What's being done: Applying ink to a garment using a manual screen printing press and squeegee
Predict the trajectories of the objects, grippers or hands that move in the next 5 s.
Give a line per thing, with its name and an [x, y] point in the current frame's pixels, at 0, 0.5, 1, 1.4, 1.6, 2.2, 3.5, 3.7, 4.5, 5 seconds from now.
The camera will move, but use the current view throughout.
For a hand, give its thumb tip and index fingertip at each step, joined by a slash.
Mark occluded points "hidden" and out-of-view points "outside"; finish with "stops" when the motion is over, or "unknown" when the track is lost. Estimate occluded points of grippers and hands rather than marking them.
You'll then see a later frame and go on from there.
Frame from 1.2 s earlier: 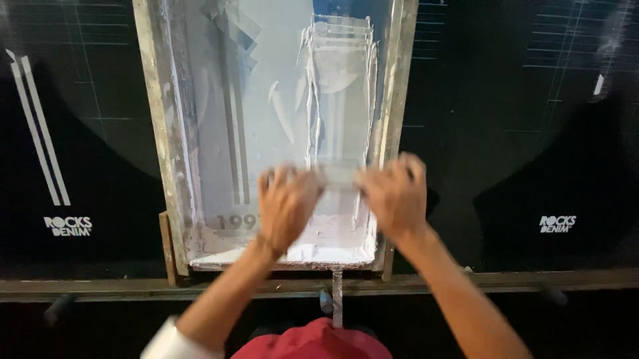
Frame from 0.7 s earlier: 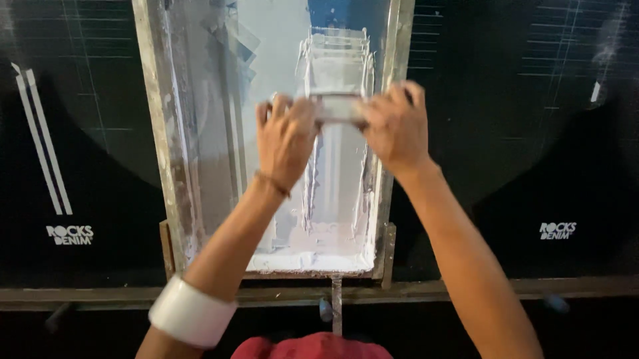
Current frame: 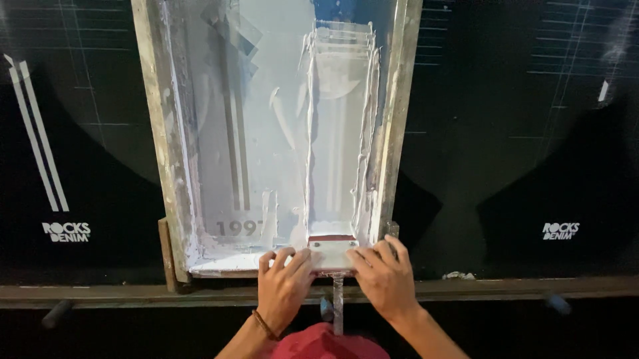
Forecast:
small metal squeegee with red blade: [332, 253] [348, 65] [336, 167] [331, 249] [332, 258] [376, 225] [386, 218] stops
wooden-framed printing screen: [280, 122] [280, 122] [280, 122] [280, 122] [280, 122] [280, 128] [269, 124] [265, 123] [271, 110] [265, 111]
left hand: [317, 267]/[317, 252] [328, 76]/[326, 64] [318, 186]/[316, 179] [308, 266]/[314, 255] [312, 271]/[308, 248] [176, 239]/[156, 227] [141, 229]/[165, 228] [139, 227]/[163, 227] [144, 222]/[164, 222] [147, 223]/[148, 250]
right hand: [352, 263]/[350, 250] [366, 68]/[369, 62] [357, 182]/[354, 171] [356, 261]/[349, 251] [350, 274]/[352, 256] [394, 237]/[393, 221] [409, 224]/[399, 213] [406, 223]/[397, 217] [412, 226]/[413, 214] [414, 218]/[409, 212]

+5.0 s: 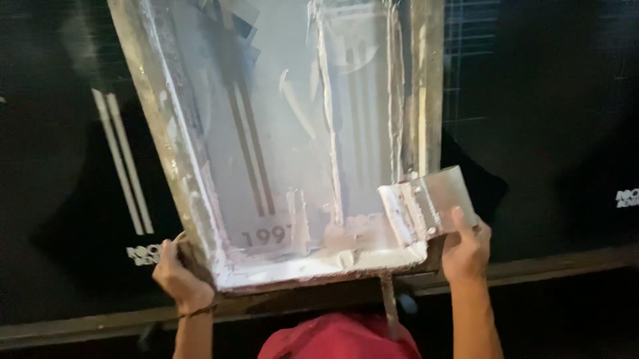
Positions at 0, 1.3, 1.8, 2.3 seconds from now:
small metal squeegee with red blade: [427, 206] [424, 213] [418, 216] [419, 195]
wooden-framed printing screen: [290, 110] [303, 120] stops
left hand: [172, 240]/[177, 269] [177, 238]/[206, 244] [178, 246]/[191, 232] [176, 215]/[181, 196]
right hand: [457, 209]/[448, 201] [454, 216]/[439, 206] [436, 227]/[437, 214] [447, 198]/[435, 187]

